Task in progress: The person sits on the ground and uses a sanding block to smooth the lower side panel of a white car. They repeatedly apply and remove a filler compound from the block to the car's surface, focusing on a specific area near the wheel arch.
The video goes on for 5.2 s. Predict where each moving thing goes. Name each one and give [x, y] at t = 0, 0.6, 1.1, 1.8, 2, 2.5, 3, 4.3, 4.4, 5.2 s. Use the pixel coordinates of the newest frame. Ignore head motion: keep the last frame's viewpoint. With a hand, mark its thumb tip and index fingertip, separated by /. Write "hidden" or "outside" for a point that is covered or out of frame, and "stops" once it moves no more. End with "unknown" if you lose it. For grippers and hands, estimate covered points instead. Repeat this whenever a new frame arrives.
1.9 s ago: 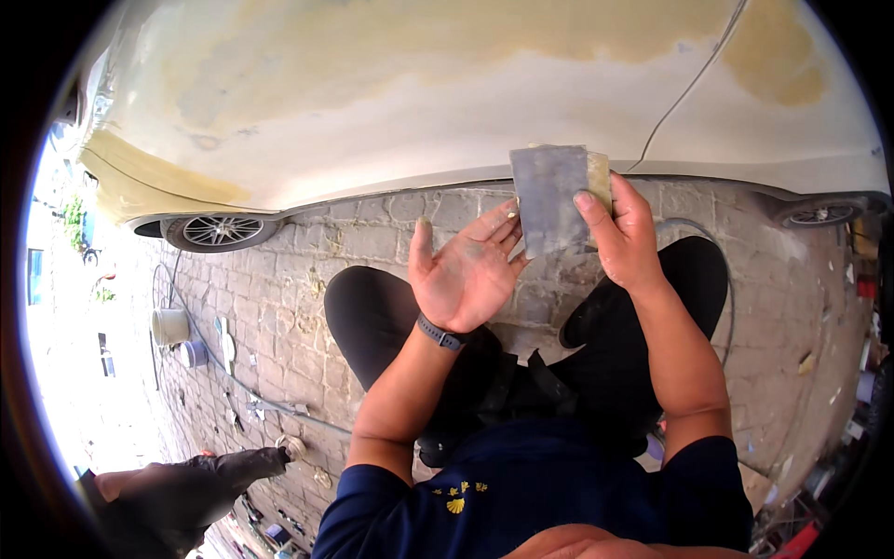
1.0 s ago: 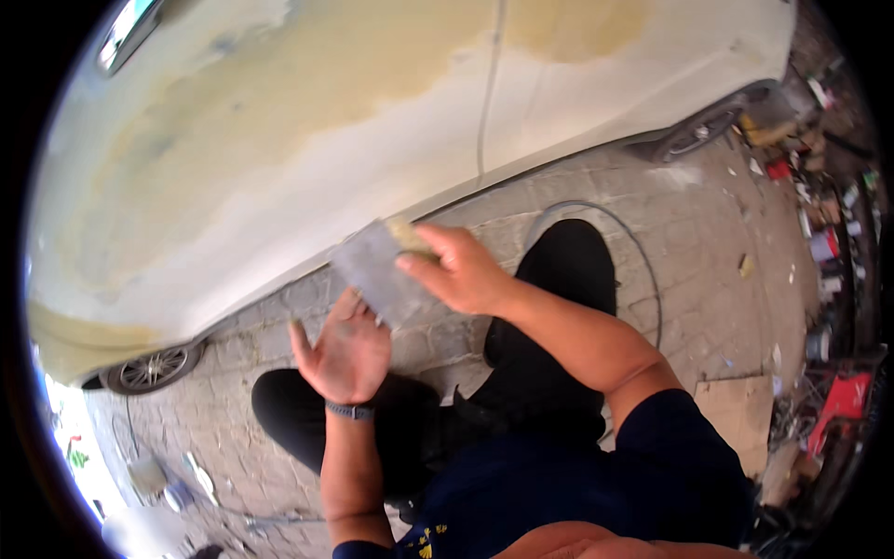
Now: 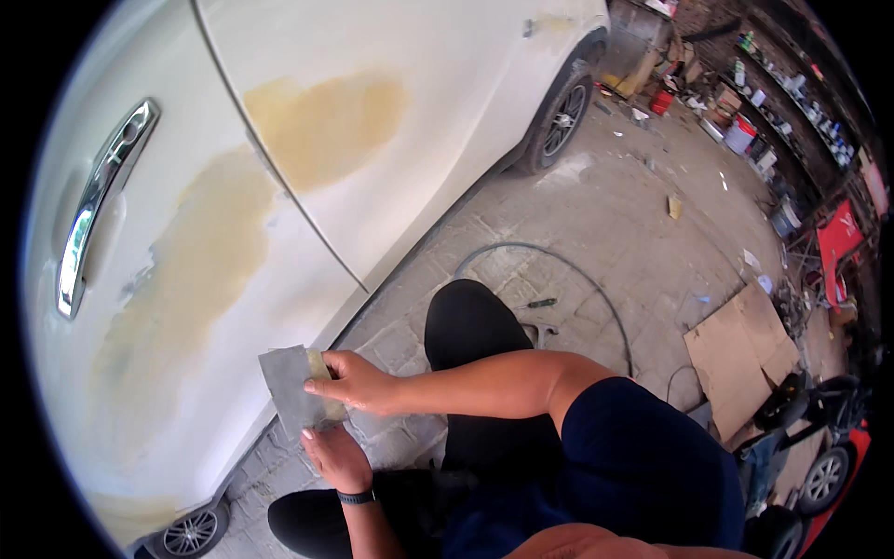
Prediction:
gray metal putty scraper: [292, 390] [322, 400] [348, 434] [324, 405] [335, 418] [341, 396] [334, 410] [338, 382] [328, 384] [266, 483]
yellow-stained putty scraper: [326, 387] [332, 346] [334, 413] [333, 352] [334, 391] [343, 324] [358, 302] [355, 336] [362, 285] [286, 391]
left hand: [302, 433]/[302, 398] [323, 423]/[316, 401] [328, 445]/[324, 409] [322, 426]/[312, 401] [341, 429]/[327, 405] [333, 412]/[336, 397] [315, 414]/[319, 408] [340, 395]/[334, 385] [323, 393]/[323, 386] [282, 497]/[273, 483]
right hand: [307, 384]/[308, 378] [323, 345]/[319, 339] [331, 417]/[329, 415] [325, 352]/[328, 344] [329, 389]/[330, 382] [337, 315]/[332, 306] [361, 291]/[354, 280] [342, 322]/[344, 315] [354, 275]/[356, 260] [275, 380]/[272, 378]

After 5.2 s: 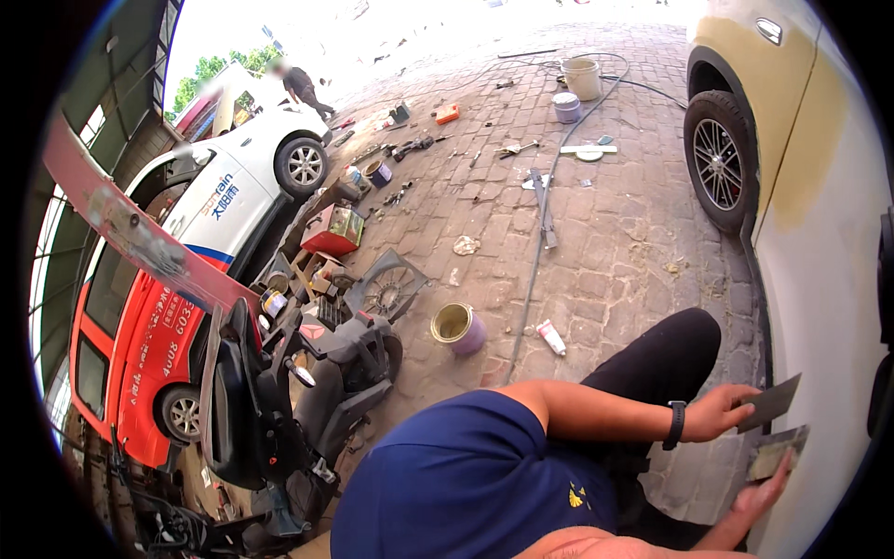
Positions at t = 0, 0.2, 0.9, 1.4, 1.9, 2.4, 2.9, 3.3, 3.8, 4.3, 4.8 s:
gray metal putty scraper: [770, 402] [760, 402] [753, 438] [749, 427] [739, 437] [727, 441] [731, 429] [755, 457] [745, 519] [735, 523] [723, 494]
yellow-stained putty scraper: [777, 453] [768, 422] [768, 438] [764, 425] [759, 429] [750, 435] [743, 442] [756, 481] [739, 540] [730, 542] [723, 511]
left hand: [754, 406]/[763, 401] [740, 421]/[756, 408] [632, 186]/[624, 171] [754, 390]/[748, 390] [738, 426]/[734, 422] [736, 423]/[730, 423] [754, 381]/[751, 387] [757, 440]/[759, 442] [761, 490]/[758, 498] [749, 503]/[752, 505] [757, 507]/[770, 502]
right hand: [789, 459]/[790, 445] [778, 419]/[774, 406] [777, 440]/[779, 425] [776, 429]/[775, 416] [769, 432]/[772, 419] [760, 433]/[764, 420] [753, 440]/[755, 430] [766, 481]/[764, 474] [747, 544]/[751, 533] [743, 544]/[747, 531] [738, 511]/[739, 494]

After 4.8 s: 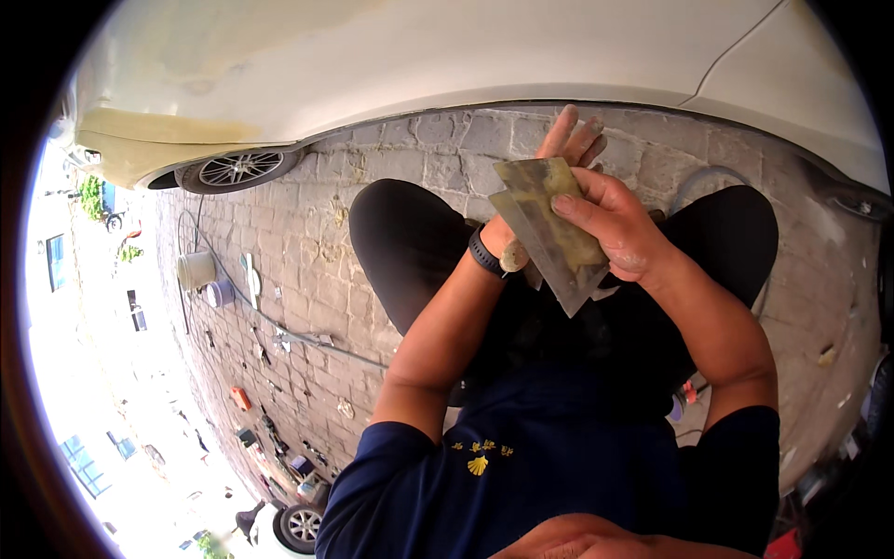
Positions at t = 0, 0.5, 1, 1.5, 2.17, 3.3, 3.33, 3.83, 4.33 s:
gray metal putty scraper: [524, 235] [524, 234] [524, 231] [522, 227] [521, 227] [508, 246] [508, 246] [506, 248] [510, 231]
left hand: [539, 191]/[569, 107] [541, 166]/[578, 111] [560, 200]/[575, 115] unknown
right hand: [560, 197]/[535, 193] [559, 199]/[532, 191] [557, 197]/[532, 194] [556, 195]/[531, 189] [555, 196]/[528, 188] [548, 209]/[526, 204] [548, 209]/[526, 205] [546, 213]/[526, 210] [555, 199]/[537, 188]

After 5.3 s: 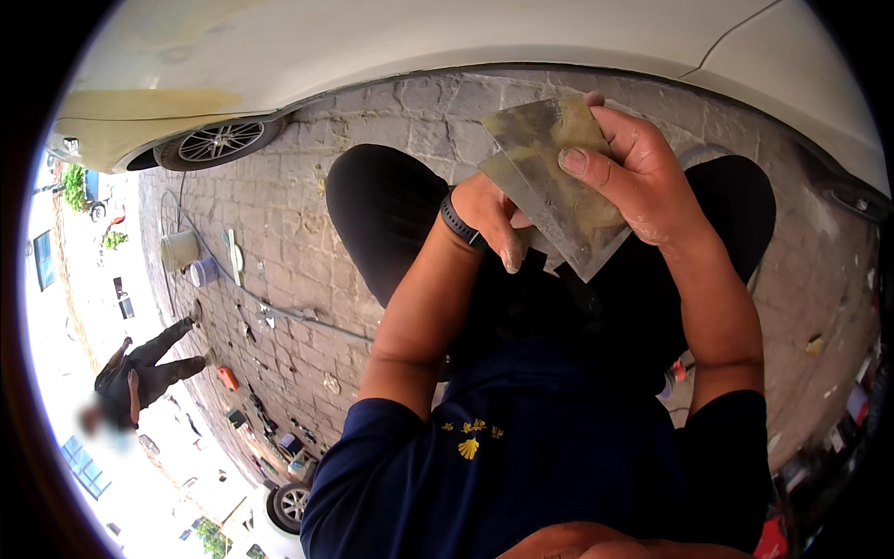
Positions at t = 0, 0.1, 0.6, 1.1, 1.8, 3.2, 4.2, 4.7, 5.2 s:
gray metal putty scraper: [517, 193] [516, 208] [509, 240] [510, 221] [512, 193] [539, 130] [493, 128] [497, 125] [503, 116]
yellow-stained putty scraper: [559, 177] [557, 189] [546, 210] [551, 197] [557, 178] [587, 135] [535, 159] [537, 156] [545, 147]
left hand: [511, 270]/[590, 109] [517, 284]/[592, 120] [529, 288]/[594, 127] [564, 216]/[605, 135] [524, 205]/[576, 92] [522, 161]/[562, 111] [487, 182]/[493, 173] [498, 178]/[493, 173] [493, 174]/[490, 172]
right hand: [567, 159]/[546, 145] [559, 167]/[543, 162] [547, 199]/[530, 187] unknown

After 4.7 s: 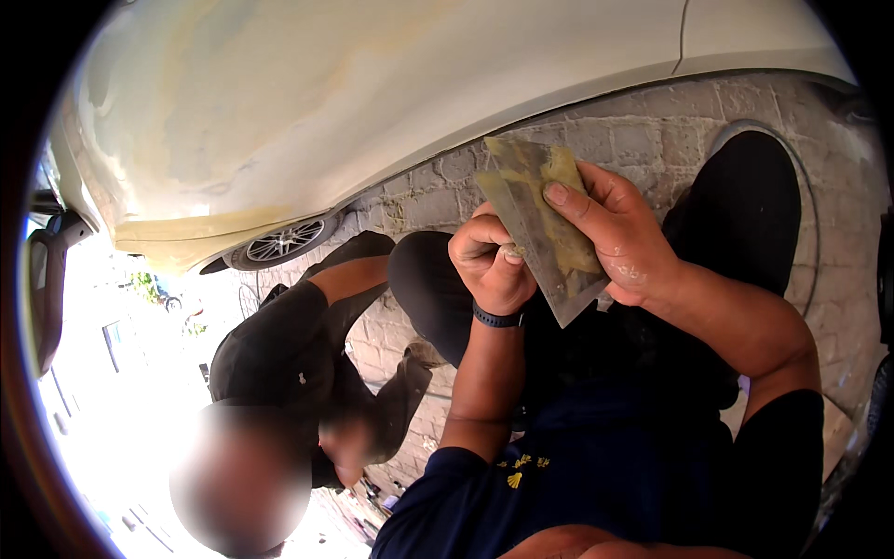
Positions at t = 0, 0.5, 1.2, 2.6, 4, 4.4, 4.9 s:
gray metal putty scraper: [503, 207] [506, 197] [502, 211] [513, 186] [536, 155] [548, 146] [553, 143]
yellow-stained putty scraper: [546, 224] [550, 214] [551, 222] [560, 193] [584, 150] [594, 145] [598, 142]
left hand: [516, 254]/[515, 247] [512, 251]/[513, 247] [527, 258]/[519, 249] [539, 246]/[523, 236] [486, 221]/[494, 218] [531, 202]/[508, 160] [491, 202]/[529, 157]
right hand: [559, 187]/[532, 186] [563, 174]/[536, 175] [556, 184]/[533, 189] [566, 159]/[543, 162] [590, 133]/[588, 135] [597, 126]/[592, 124] [601, 126]/[603, 122]

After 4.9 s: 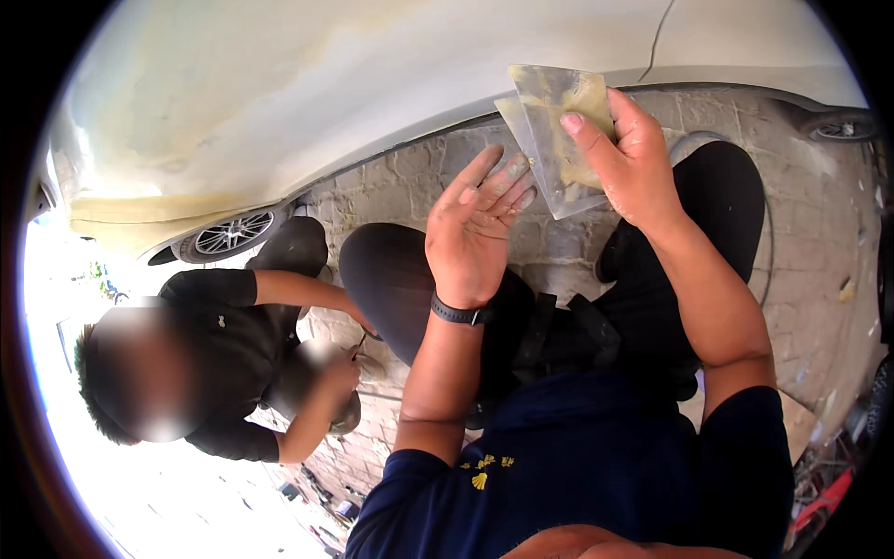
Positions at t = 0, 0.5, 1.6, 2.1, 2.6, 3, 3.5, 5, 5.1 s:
gray metal putty scraper: [518, 133] [513, 158] [516, 156] [511, 164] [499, 190] [506, 167] [511, 165] [494, 187] [494, 187]
yellow-stained putty scraper: [563, 134] [557, 154] [557, 157] [554, 165] [540, 185] [551, 168] [555, 166] [537, 185] [537, 186]
left hand: [452, 187]/[491, 148] [346, 240]/[414, 129] [331, 246]/[387, 129] [330, 240]/[394, 130] [326, 237]/[392, 127] [326, 241]/[391, 126] [341, 263]/[393, 129] [362, 206]/[462, 122] [361, 206]/[462, 122]
right hand: [568, 118]/[568, 116] [559, 142]/[558, 126] [562, 138]/[559, 127] [555, 148]/[553, 137] [541, 164]/[546, 156] [553, 149]/[550, 135] [561, 151]/[558, 143] [540, 170]/[538, 154] [540, 170]/[538, 154]

